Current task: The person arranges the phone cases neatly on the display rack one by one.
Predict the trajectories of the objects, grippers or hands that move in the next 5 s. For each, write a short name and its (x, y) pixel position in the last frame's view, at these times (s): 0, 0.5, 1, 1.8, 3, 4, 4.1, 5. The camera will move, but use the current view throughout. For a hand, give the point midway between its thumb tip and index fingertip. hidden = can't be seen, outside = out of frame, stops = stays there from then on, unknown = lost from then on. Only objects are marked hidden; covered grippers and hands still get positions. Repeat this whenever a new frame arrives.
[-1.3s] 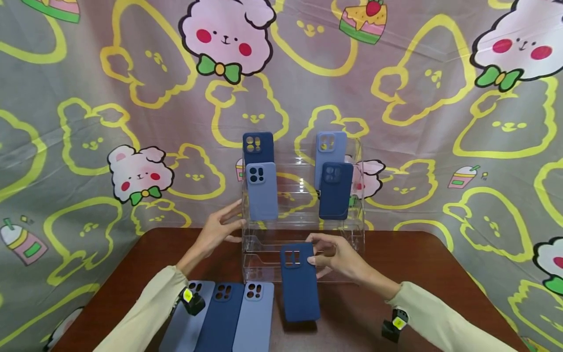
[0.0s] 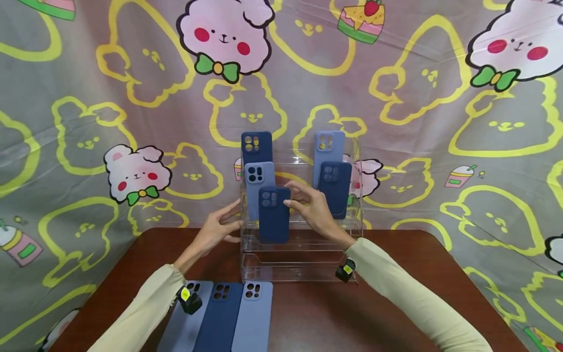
dark blue phone case: (274, 215) (260, 222) stops
light blue phone case: (253, 319) (253, 319) (253, 319) (253, 319) (253, 319) (271, 319) (271, 318) (304, 243)
right hand: (284, 193) (269, 201) (267, 200) (282, 218) (262, 305) (279, 292) (280, 290) (314, 216)

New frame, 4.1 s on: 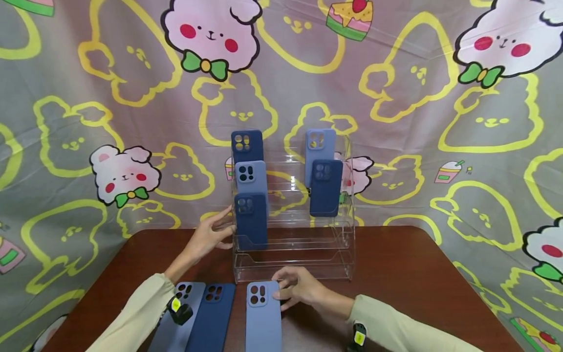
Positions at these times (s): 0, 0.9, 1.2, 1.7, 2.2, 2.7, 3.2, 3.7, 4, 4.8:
light blue phone case: (263, 318) (296, 242) (310, 222) (322, 212) (323, 219) stops
left hand: (232, 216) (233, 216) (232, 216) (233, 216) (233, 217) (234, 218) (233, 218) (232, 218) (226, 223) (184, 290)
right hand: (272, 290) (306, 215) (321, 198) (333, 191) (334, 198) (345, 190) (350, 213) stops

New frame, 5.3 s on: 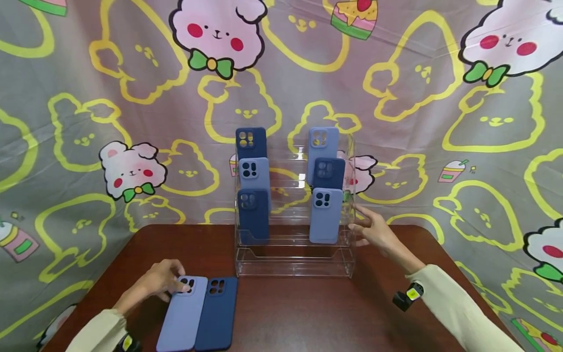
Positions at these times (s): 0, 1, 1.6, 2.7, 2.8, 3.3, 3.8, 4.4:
light blue phone case: (183, 313) (233, 241) (253, 225) (254, 247) stops
left hand: (184, 284) (218, 213) (239, 205) (239, 225) (238, 224) (225, 237) (219, 278) (217, 288)

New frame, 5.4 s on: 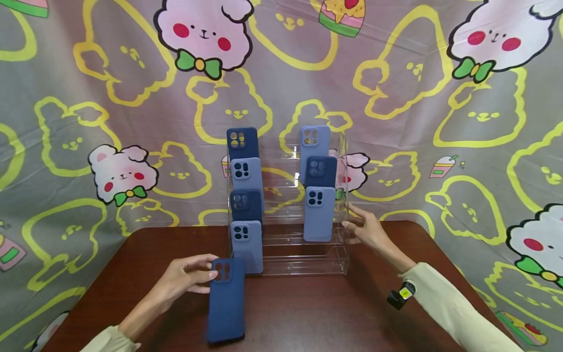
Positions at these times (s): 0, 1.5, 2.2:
dark blue phone case: (226, 299) (314, 242) hidden
left hand: (216, 264) (304, 223) unknown

